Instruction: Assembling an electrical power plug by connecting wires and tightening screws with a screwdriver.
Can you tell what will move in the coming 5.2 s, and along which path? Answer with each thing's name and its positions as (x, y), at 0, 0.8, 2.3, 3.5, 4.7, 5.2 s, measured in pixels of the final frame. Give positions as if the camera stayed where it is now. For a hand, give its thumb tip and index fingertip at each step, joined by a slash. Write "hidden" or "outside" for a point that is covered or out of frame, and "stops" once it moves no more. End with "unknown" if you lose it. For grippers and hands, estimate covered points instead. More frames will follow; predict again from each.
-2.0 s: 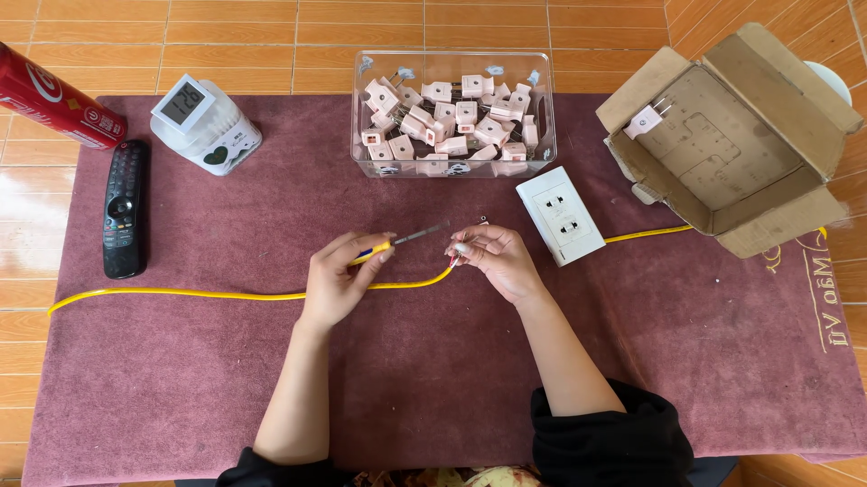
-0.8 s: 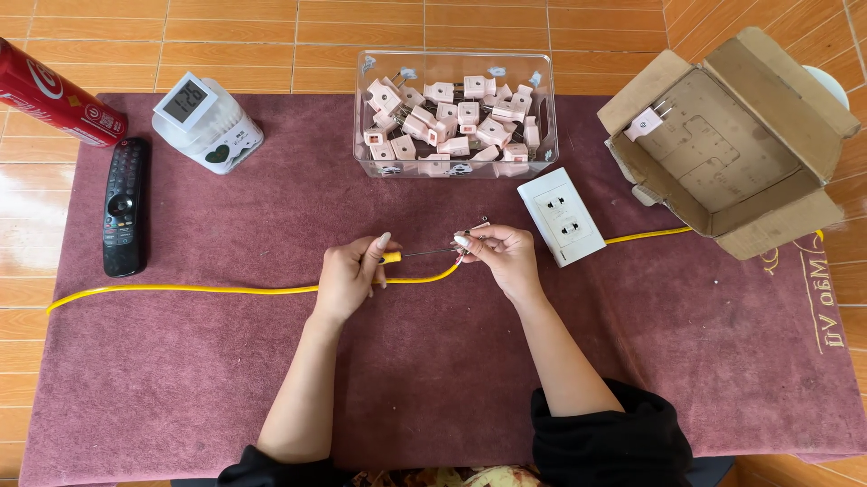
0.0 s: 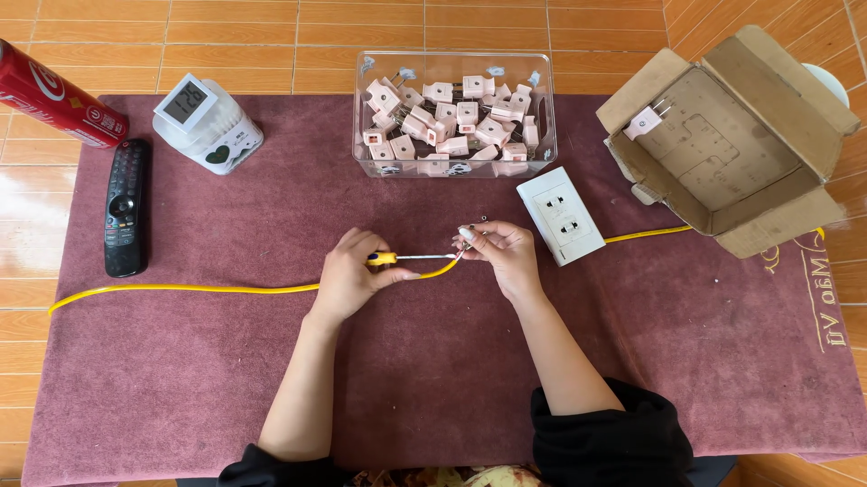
yellow-handled screwdriver: (396, 258) (406, 275) (397, 252) (397, 255) (407, 274) (406, 274)
metal plug prong: hidden hidden (458, 244) (457, 245) (457, 227) (462, 226)
left hand: (413, 273)/(387, 258) (404, 264)/(404, 262) (396, 256)/(397, 246) (393, 244)/(391, 262) (403, 272)/(415, 266) (404, 271)/(415, 267)
right hand: (468, 232)/(468, 228) (473, 228)/(478, 225) (467, 230)/(467, 230) (465, 236)/(465, 233) (481, 216)/(477, 214) (470, 227)/(475, 214)

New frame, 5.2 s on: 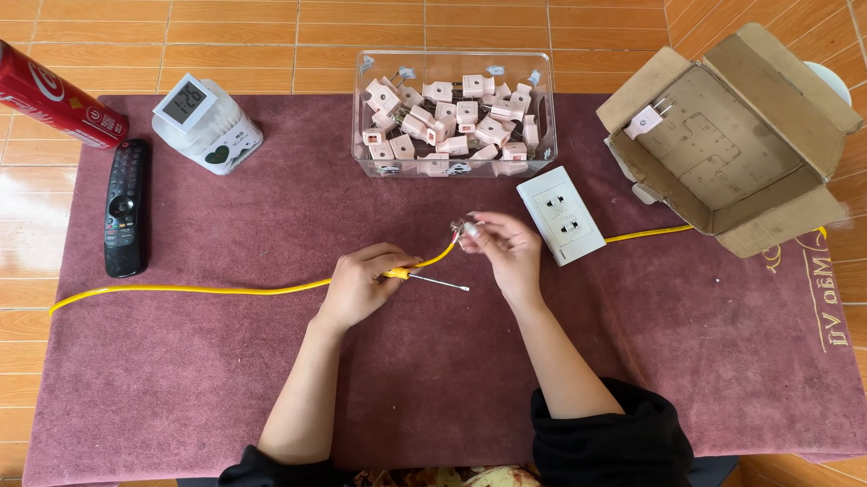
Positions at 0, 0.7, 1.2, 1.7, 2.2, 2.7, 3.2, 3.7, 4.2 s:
yellow-handled screwdriver: (406, 275) (413, 269) (405, 256) (393, 252) (389, 252) (409, 278) (408, 278) (403, 266) (426, 259)
pink plug body half: hidden hidden (504, 247) (501, 249) (446, 267) (438, 286) (436, 288) (438, 280) (490, 235)
metal plug prong: hidden hidden (442, 271) (432, 240) (421, 266) (430, 279) (430, 282) (432, 274) (480, 221)
metal plug prong: (462, 226) hidden hidden hidden (430, 233) stops
left hand: (405, 271)/(415, 267) (416, 270)/(428, 256) (412, 261)/(419, 249) (412, 258)/(406, 262) (413, 262)/(415, 256) (429, 284)/(429, 281) (427, 283)/(428, 279) (423, 271)/(422, 268) (422, 272)/(425, 258)
right hand: (471, 228)/(475, 214) (450, 258)/(454, 213) (437, 279)/(438, 245) (487, 262)/(509, 228) (440, 276)/(439, 267) (431, 296)/(431, 292) (433, 286)/(435, 296) (434, 282)/(438, 292) (481, 237)/(476, 229)

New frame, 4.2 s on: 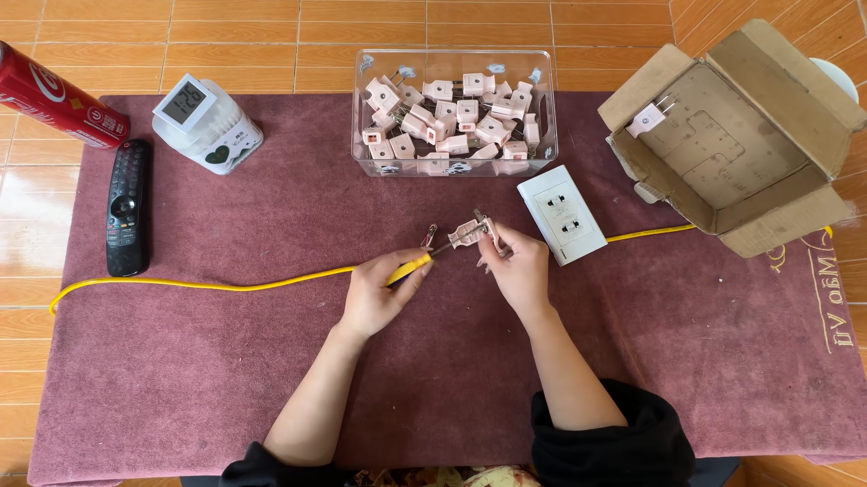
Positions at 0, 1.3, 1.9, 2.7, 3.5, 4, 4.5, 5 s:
yellow-handled screwdriver: (427, 258) (422, 252) (423, 252) (423, 255) (391, 242) (433, 283) (417, 272) (413, 259)
pink plug body half: (490, 234) (487, 236) (487, 236) (486, 236) (484, 232) (483, 230) (458, 254) (462, 247)
metal plug prong: (481, 221) (481, 224) (479, 224) (477, 221) (481, 215) (481, 214) (449, 242) (456, 231)
metal plug prong: (432, 231) (432, 231) (432, 231) (432, 231) (432, 231) (430, 241) (429, 250) (427, 259)
left hand: (423, 271)/(426, 258) (424, 261)/(422, 234) (417, 261)/(420, 240) (418, 263)/(426, 247) (384, 249)/(380, 240) (422, 275)/(434, 257) (415, 264)/(422, 254) (417, 263)/(422, 256)
right hand: (482, 236)/(477, 228) (481, 237)/(484, 223) (480, 236)/(484, 225) (480, 235)/(482, 223) (479, 223)/(465, 226) (479, 223)/(468, 229) (450, 252)/(443, 255) (459, 243)/(448, 246)

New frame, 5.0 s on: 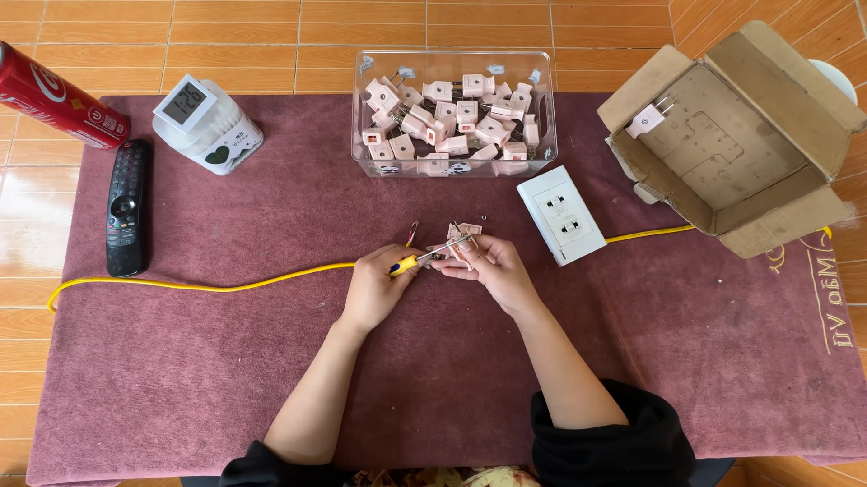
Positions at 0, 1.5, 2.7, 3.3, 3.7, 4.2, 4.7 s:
yellow-handled screwdriver: (415, 260) (408, 276) (426, 283) (430, 257) (429, 258) (429, 256) (423, 252)
pink plug body half: (463, 248) (445, 291) (491, 230) (493, 223) (491, 226) stops
metal plug prong: (458, 231) (441, 280) (504, 221) (501, 217) (495, 220) (492, 222) (488, 222)
metal plug prong: (428, 260) (433, 280) (496, 214) (491, 213) (487, 216) stops
left hand: (418, 263)/(423, 256) (427, 280)/(428, 281) (445, 287)/(450, 279) (429, 272)/(434, 254) (424, 269)/(431, 254) (423, 264)/(427, 251) (408, 250)/(415, 231)
right hand: (461, 244)/(450, 246) (438, 295)/(441, 303) (485, 233)/(481, 224) (489, 231)/(495, 214) (487, 231)/(493, 214) (487, 231)/(491, 216) (480, 232)/(484, 218)

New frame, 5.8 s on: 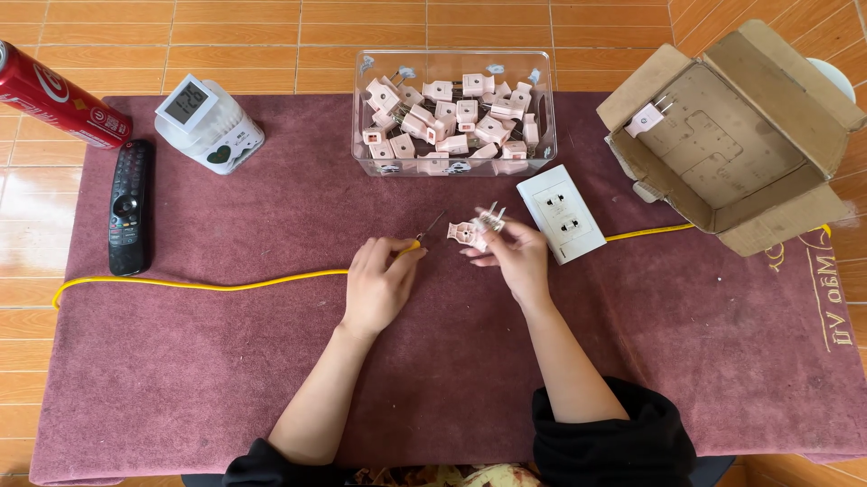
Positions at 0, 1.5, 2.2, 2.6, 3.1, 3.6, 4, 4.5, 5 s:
yellow-handled screwdriver: (416, 242) (421, 263) (423, 263) (422, 262) (425, 257) (397, 233) (404, 227) (399, 271) (390, 261)
pink plug body half: (488, 227) (452, 255) (445, 262) (440, 296) (475, 221) (468, 229) (486, 219) (484, 218) (470, 229)
pink plug cover half: (463, 233) (434, 257) (441, 258) (440, 296) (475, 221) (468, 229) (486, 219) (484, 218) (470, 229)
metal plug prong: (499, 215) (452, 239) (451, 241) hidden hidden hidden (486, 200) (488, 198) (476, 210)
metal plug prong: (490, 208) hidden hidden hidden hidden hidden (476, 203) (477, 198) (465, 210)
left hand: (416, 252)/(420, 256) (441, 277)/(432, 242) (449, 286)/(440, 246) (437, 295)/(442, 252) (423, 267)/(428, 243) (391, 252)/(399, 229) (397, 243)/(391, 219) (401, 258)/(397, 264) (383, 249)/(385, 255)
right hand: (482, 228)/(482, 219) (443, 275)/(439, 251) (444, 273)/(441, 256) (447, 295)/(436, 300) (484, 233)/(480, 219) (476, 233)/(467, 228) (493, 222)/(489, 222) (482, 225)/(481, 223) (466, 239)/(469, 232)

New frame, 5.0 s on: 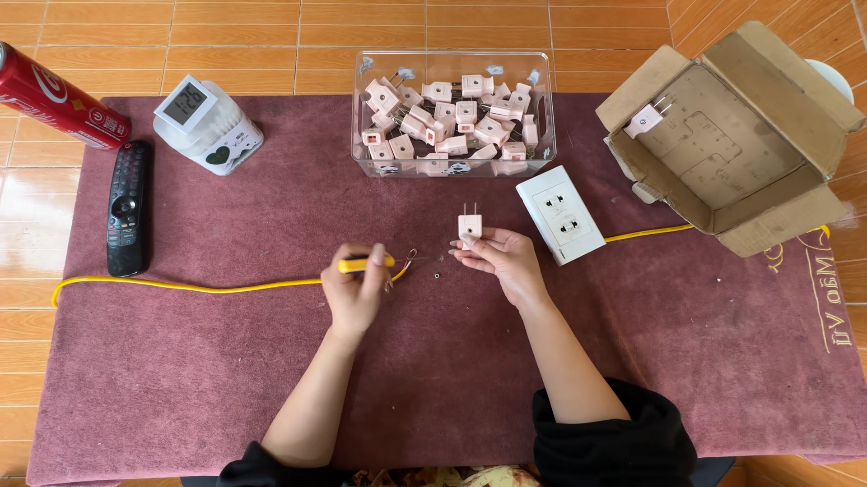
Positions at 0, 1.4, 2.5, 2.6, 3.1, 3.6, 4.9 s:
yellow-handled screwdriver: (390, 261) (399, 255) (396, 264) (399, 268) (387, 255) (385, 255) (414, 252)
pink plug body half: (470, 229) (453, 241) (464, 232) (464, 232) (453, 248) (450, 252) (478, 224)
pink plug cover half: (470, 229) (453, 241) (464, 232) (464, 232) (453, 248) (450, 252) (478, 224)
metal plug prong: (475, 210) (456, 222) (467, 212) (467, 212) (456, 228) (452, 231) (484, 205)
metal plug prong: (465, 210) (445, 223) (456, 213) (456, 213) (446, 229) (441, 232) (472, 205)
small metal nut: (436, 276) (436, 276) (436, 276) (436, 276) (438, 256) hidden hidden
left hand: (383, 249)/(385, 255) (387, 250)/(390, 249) (390, 248)/(390, 261) (394, 250)/(394, 262) (369, 238)/(380, 250) (364, 239)/(377, 249) (413, 264)/(412, 251)
right hand: (466, 238)/(469, 232) (454, 255)/(454, 246) (465, 236)/(464, 235) (465, 238)/(463, 237) (455, 260)/(449, 250) (453, 262)/(445, 255) (475, 237)/(478, 227)

